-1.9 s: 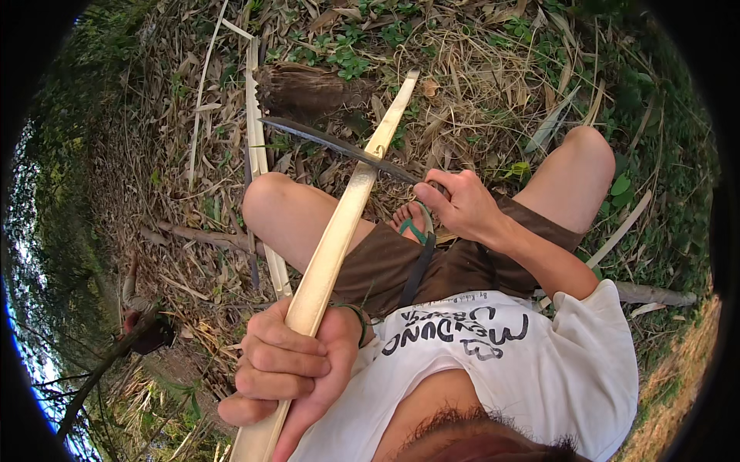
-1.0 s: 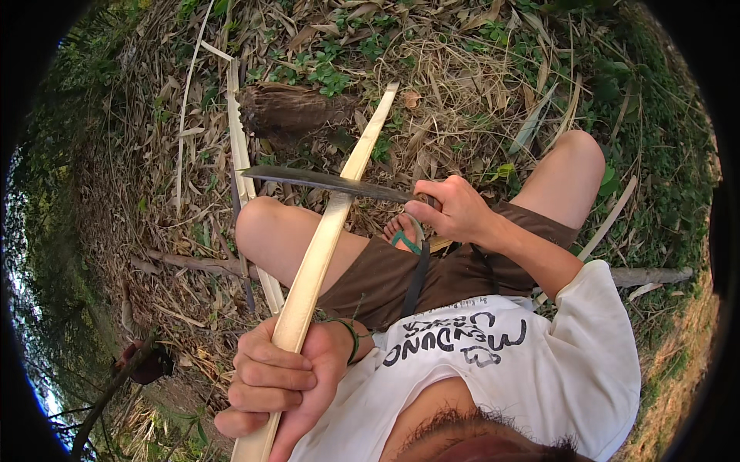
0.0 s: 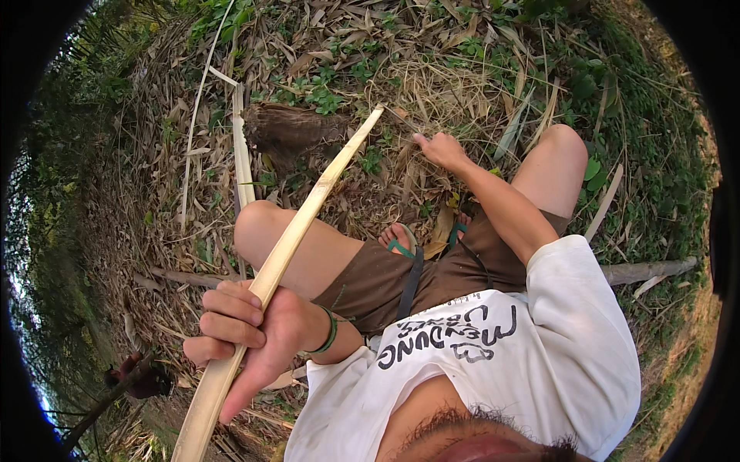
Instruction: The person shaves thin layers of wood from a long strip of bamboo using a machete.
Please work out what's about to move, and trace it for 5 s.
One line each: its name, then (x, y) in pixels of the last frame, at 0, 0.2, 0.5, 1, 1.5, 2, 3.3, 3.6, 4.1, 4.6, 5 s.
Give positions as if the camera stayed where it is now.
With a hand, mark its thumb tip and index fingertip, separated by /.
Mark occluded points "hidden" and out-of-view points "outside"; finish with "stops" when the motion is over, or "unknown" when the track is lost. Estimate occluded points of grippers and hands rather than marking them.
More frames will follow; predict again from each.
machete with reddish wooden handle: (405, 124) (401, 123) (365, 129) (304, 220) (351, 141) (327, 172) (324, 162) (319, 166) (337, 148) (308, 201) (337, 149)
long bamboo strip with one dark side: (291, 237) (281, 242) (265, 253) (288, 251) (298, 234) (315, 221) (307, 222) (304, 224) (292, 233) (292, 245) (292, 238)
left hand: (228, 427)/(225, 347) (226, 443)/(215, 364) (218, 452)/(193, 353) (257, 446)/(246, 346) (265, 450)/(254, 351) (268, 430)/(290, 355) (278, 440)/(271, 341) (270, 432)/(266, 337) (250, 421)/(248, 331) (261, 424)/(255, 332) (258, 423)/(253, 334)
right hand: (413, 137)/(433, 155) (419, 135)/(438, 158) (396, 155)/(414, 183) (370, 218)/(394, 223) (384, 175)/(407, 191) (386, 200)/(411, 209) (375, 194)/(395, 208) (371, 193)/(388, 207) (372, 183)/(393, 193) (363, 203)/(386, 213) (371, 180)/(394, 194)

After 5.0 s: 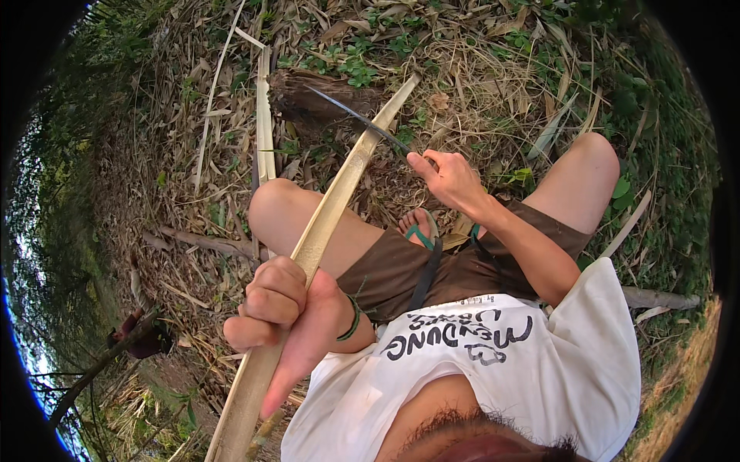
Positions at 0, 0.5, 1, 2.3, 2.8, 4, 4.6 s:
machete with reddish wooden handle: (372, 127) (343, 170) (415, 100) (306, 201) (335, 184) (354, 150) (384, 117)
long bamboo strip with one dark side: (320, 229) (316, 223) (315, 219) (312, 233) (343, 230) (343, 210) (337, 205)
left hand: (268, 420)/(270, 332) (261, 415)/(261, 330) (250, 403)/(256, 320) (228, 395)/(287, 339) (283, 387)/(328, 343) (251, 393)/(315, 345) (251, 382)/(305, 343)
right hand: (406, 166)/(427, 182) (398, 180)/(418, 192) (425, 122)/(444, 146) (381, 236)/(402, 233) (407, 223)/(426, 222) (407, 191)/(426, 201) (412, 164)/(428, 176)

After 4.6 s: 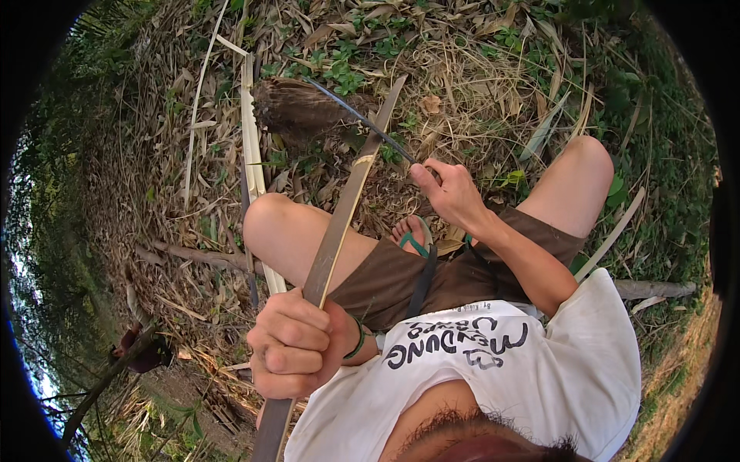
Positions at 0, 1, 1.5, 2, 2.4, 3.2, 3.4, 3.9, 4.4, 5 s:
machete with reddish wooden handle: (376, 129) (370, 125) (349, 147) (406, 88) (413, 80) (439, 15) (460, 6) (489, 9) (546, 20) (588, 31)
long bamboo strip with one dark side: (334, 237) (304, 240) (314, 226) (317, 203) (325, 145) (387, 97) (405, 86) outside (456, 47) (480, 44)
left hand: (266, 418)/(313, 376) (245, 406)/(275, 353) (250, 414)/(279, 359) (238, 394)/(269, 360) (184, 363)/(217, 336) (423, 35)/(428, 64) (442, 32)/(446, 61) (454, 36)/(460, 68) (443, 41)/(453, 74) (313, 83)/(357, 101)
right hand: (407, 179)/(422, 188) (402, 171)/(420, 184) (398, 173)/(413, 183) (425, 107)/(439, 126) (418, 95)/(434, 122) (428, 64)/(448, 72) (440, 48)/(455, 58) (469, 36)/(467, 55) (506, 32)/(510, 49) (536, 30)/(539, 39)

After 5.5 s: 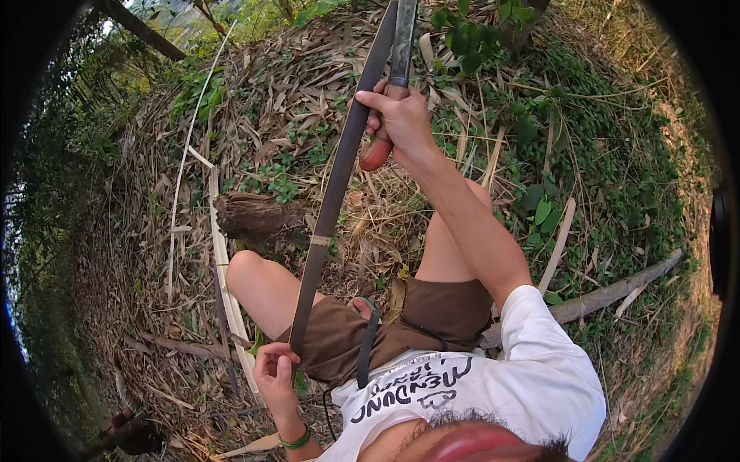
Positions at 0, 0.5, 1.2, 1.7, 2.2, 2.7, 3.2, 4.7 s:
machete with reddish wooden handle: (402, 49) (349, 45) (272, 233) (270, 222) (290, 124) (284, 167) (331, 90) (351, 94)
long bamboo strip with one dark side: (331, 208) (305, 235) (283, 204) (272, 205) (289, 230) (280, 218) (306, 221) (335, 254)
left hand: (280, 351)/(283, 345) (315, 290)/(323, 297) (289, 237)/(309, 253) (286, 248)/(303, 268) (292, 258)/(309, 278) (284, 260)/(294, 282) (312, 351)/(319, 365) (334, 378)/(341, 392)
right hand: (360, 93)/(373, 94) (332, 92)/(342, 89) (312, 234)/(330, 205) (308, 225)/(337, 197) (322, 153)/(354, 148) (326, 162)/(358, 149) (356, 118)/(385, 122) (363, 122)/(393, 125)

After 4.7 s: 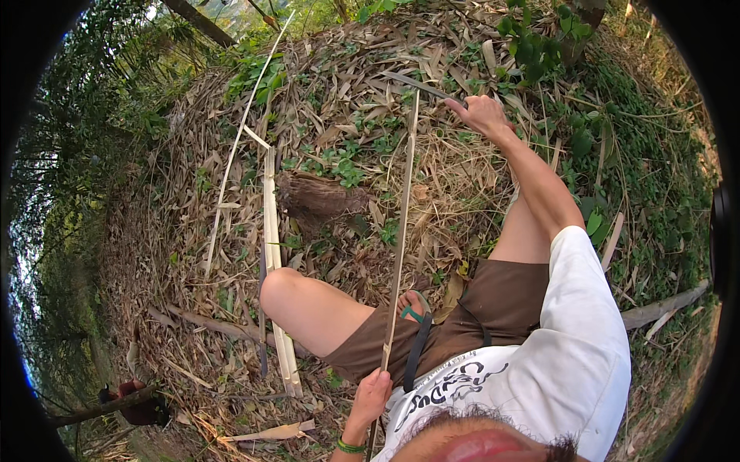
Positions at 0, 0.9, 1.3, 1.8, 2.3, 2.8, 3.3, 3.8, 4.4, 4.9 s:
machete with reddish wooden handle: (425, 89) (369, 193) (394, 107) (372, 161) (420, 74) (448, 63) (430, 55) (388, 85) (378, 118) (386, 123)
long bamboo strip with one dark side: (400, 243) (376, 234) (387, 224) (374, 236) (382, 232) (410, 217) (396, 211) (368, 218) (367, 229) (374, 237)
left hand: (384, 370)/(388, 385) (379, 345)/(389, 354) (397, 360)/(401, 364) (389, 355)/(396, 358) (392, 364)/(398, 367) (402, 359)/(385, 350) (385, 349)/(390, 350) (374, 350)/(381, 363) (372, 351)/(379, 366) (371, 357)/(376, 371)
right hand: (437, 116)/(462, 124) (406, 196)/(432, 179) (427, 129)/(448, 135) (411, 172)/(438, 160) (434, 101)/(442, 126) (426, 99)/(433, 105) (421, 100)/(429, 114) (412, 125)/(441, 123) (406, 141)/(435, 136) (416, 143)/(443, 140)

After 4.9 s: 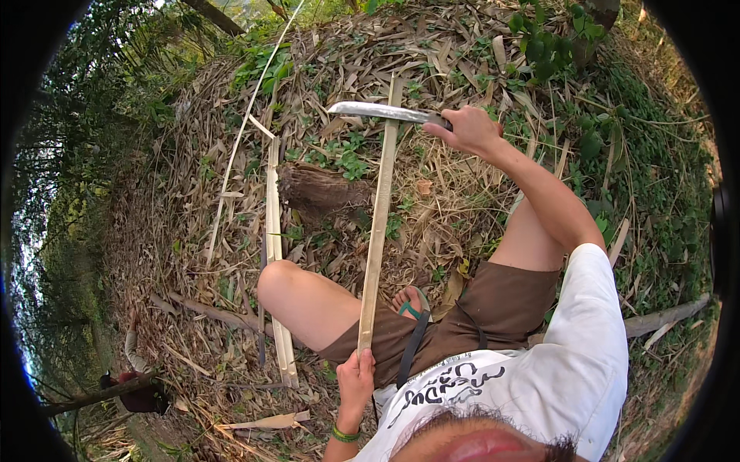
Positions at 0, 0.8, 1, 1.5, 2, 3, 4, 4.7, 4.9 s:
machete with reddish wooden handle: (395, 113) (363, 227) (407, 86) (409, 87) (466, 45) (400, 88) (505, 69) (350, 210) (370, 86)
long bamboo strip with one dark side: (378, 229) (362, 202) (375, 211) (374, 203) (352, 191) (380, 195) (378, 204) (350, 191) (355, 204)
left hand: (367, 351)/(372, 365) (365, 330)/(370, 338) (367, 338)/(368, 344) (366, 336)/(367, 339) (359, 332)/(362, 332) (364, 333)/(364, 337) (359, 334)/(363, 341) (353, 302)/(367, 322) (355, 318)/(368, 338)
right hand: (426, 136)/(454, 133) (399, 219)/(423, 192) (430, 112)/(457, 118) (442, 117)/(469, 119) (484, 72)/(493, 98) (441, 97)/(470, 102) (508, 75)/(525, 96) (384, 202)/(414, 178) (407, 107)/(434, 113)

